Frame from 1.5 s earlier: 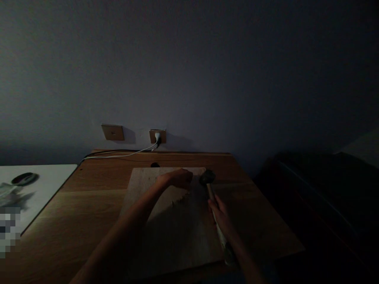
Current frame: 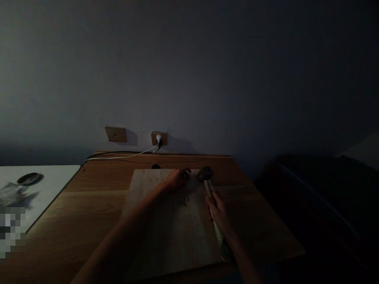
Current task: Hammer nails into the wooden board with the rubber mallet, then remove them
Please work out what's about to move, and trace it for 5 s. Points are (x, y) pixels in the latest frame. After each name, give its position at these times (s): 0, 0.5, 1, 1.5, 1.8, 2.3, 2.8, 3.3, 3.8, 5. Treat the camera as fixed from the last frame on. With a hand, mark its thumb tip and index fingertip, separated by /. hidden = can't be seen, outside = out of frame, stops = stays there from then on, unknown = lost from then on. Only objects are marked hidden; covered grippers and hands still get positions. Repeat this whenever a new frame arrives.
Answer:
rubber mallet with pale handle: (213, 206) (209, 208) (210, 219) (209, 218) (208, 218) (208, 218) (202, 202) (210, 216) (212, 219) (211, 219)
left hand: (185, 179)/(190, 173) (182, 186)/(187, 181) (189, 201)/(192, 200) (182, 189)/(186, 189) (178, 179)/(182, 179) (179, 179)/(184, 177) (178, 181)/(184, 172) (185, 189)/(187, 184) (184, 191)/(185, 191) (173, 179)/(177, 180)
right hand: (205, 195)/(205, 198) (200, 197)/(201, 201) (204, 205)/(200, 200) (202, 205)/(201, 201) (202, 206)/(200, 210) (201, 206)/(199, 207) (193, 193)/(194, 197) (201, 204)/(199, 202) (204, 207)/(203, 201) (203, 208)/(201, 206)

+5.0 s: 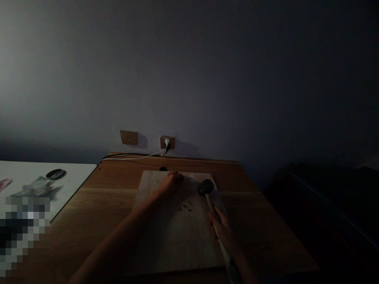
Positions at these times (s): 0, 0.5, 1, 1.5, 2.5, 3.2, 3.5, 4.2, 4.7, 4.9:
rubber mallet with pale handle: (216, 222) (199, 204) (202, 208) (211, 222) (211, 221) (195, 203) (196, 204) (209, 220) stops
left hand: (179, 181)/(183, 182) (178, 183)/(184, 174) (178, 183)/(183, 173) (186, 200)/(186, 203) (172, 182)/(175, 183) (172, 182)/(177, 178) (173, 182)/(177, 173) (176, 199)/(179, 201) (166, 179)/(167, 183) (166, 179)/(168, 183)
right hand: (208, 211)/(207, 210) (191, 195)/(190, 197) (193, 198)/(192, 198) (203, 211)/(202, 206) (202, 210)/(203, 214) (186, 194)/(186, 196) (186, 195)/(187, 197) (198, 208)/(201, 204) (199, 209)/(202, 212) (199, 209)/(201, 211)

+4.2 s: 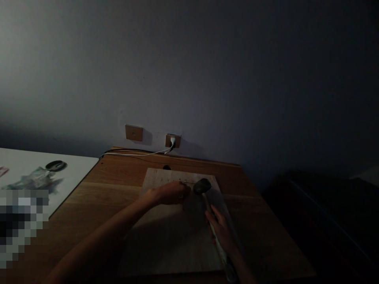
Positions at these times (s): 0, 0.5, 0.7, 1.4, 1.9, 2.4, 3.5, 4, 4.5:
rubber mallet with pale handle: (213, 222) (212, 222) (212, 222) (209, 219) (192, 203) (200, 212) (211, 222) (211, 221) (191, 201)
small metal nail: hidden (192, 208) (192, 208) (192, 208) hidden hidden (171, 175) (169, 174) (168, 173)
left hand: (181, 199)/(184, 201) (170, 178)/(171, 182) (170, 178)/(171, 182) (172, 182)/(175, 182) (170, 182)/(177, 173) (173, 183)/(175, 176) (166, 179)/(171, 179) (167, 179)/(170, 181) (165, 181)/(173, 171)
right hand: (204, 210)/(205, 205) (204, 210)/(205, 214) (204, 210)/(205, 212) (200, 208)/(199, 205) (183, 194)/(184, 198) (191, 201)/(190, 199) (202, 211)/(203, 210) (202, 210)/(202, 208) (181, 193)/(181, 196)

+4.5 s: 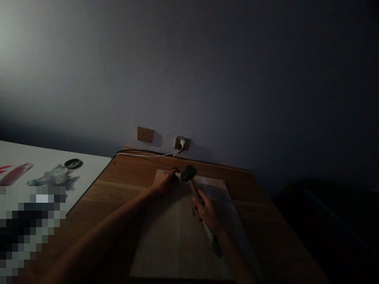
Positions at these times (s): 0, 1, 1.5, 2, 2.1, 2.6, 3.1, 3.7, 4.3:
rubber mallet with pale handle: (201, 205) (214, 224) (214, 224) (205, 217) (201, 210) (194, 206) (211, 232) (197, 226) (206, 224)
square wooden board: (190, 222) (190, 222) (190, 222) (190, 222) (190, 222) (190, 222) (190, 222) (191, 221) (220, 222)
left hand: (174, 183)/(182, 173) (192, 210)/(193, 212) (169, 181)/(171, 182) (170, 181)/(174, 176) (170, 181)/(174, 175) (169, 182)/(175, 171) (170, 183)/(174, 173) (159, 193)/(161, 184) (198, 245)/(199, 225)
right hand: (192, 196)/(191, 199) (207, 212)/(203, 207) (206, 212)/(204, 211) (196, 206)/(194, 205) (191, 201)/(190, 203) (185, 196)/(186, 188) (213, 218)/(210, 217) (207, 228)/(203, 220) (260, 247)/(254, 238)

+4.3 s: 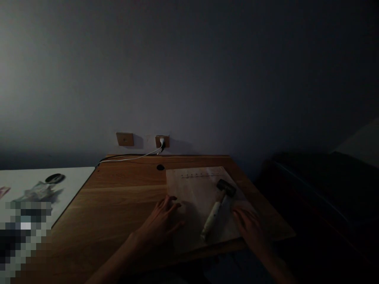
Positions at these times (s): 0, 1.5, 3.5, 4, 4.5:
square wooden board: (203, 204) (187, 202) (177, 202) stops
left hand: (181, 224)/(182, 208) (149, 207)/(154, 205) (165, 176)/(167, 176) stops
right hand: (234, 214)/(231, 209) (235, 219)/(228, 213) (191, 174)/(193, 175) (197, 157)/(196, 162) (185, 172)/(189, 174)

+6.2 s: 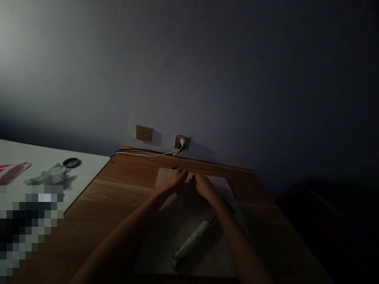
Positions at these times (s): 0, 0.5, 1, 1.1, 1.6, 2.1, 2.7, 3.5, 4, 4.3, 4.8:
rubber mallet with pale handle: (204, 226) (204, 226) (204, 226) (204, 226) (204, 226) (204, 226) (204, 226) (204, 226) (204, 226) (190, 227) (227, 247)
square wooden board: (194, 220) (194, 220) (194, 220) (194, 220) (194, 220) (194, 221) (155, 205) (149, 207) (183, 221) stops
right hand: (192, 181)/(191, 181) (191, 178)/(189, 178) (197, 173)/(193, 167) (206, 173)/(203, 167) (241, 210)/(238, 203) (240, 229)/(239, 219) (198, 222)/(197, 209) (189, 217)/(188, 209) (228, 227)/(227, 216) (196, 223)/(190, 215) (218, 225)/(218, 218)

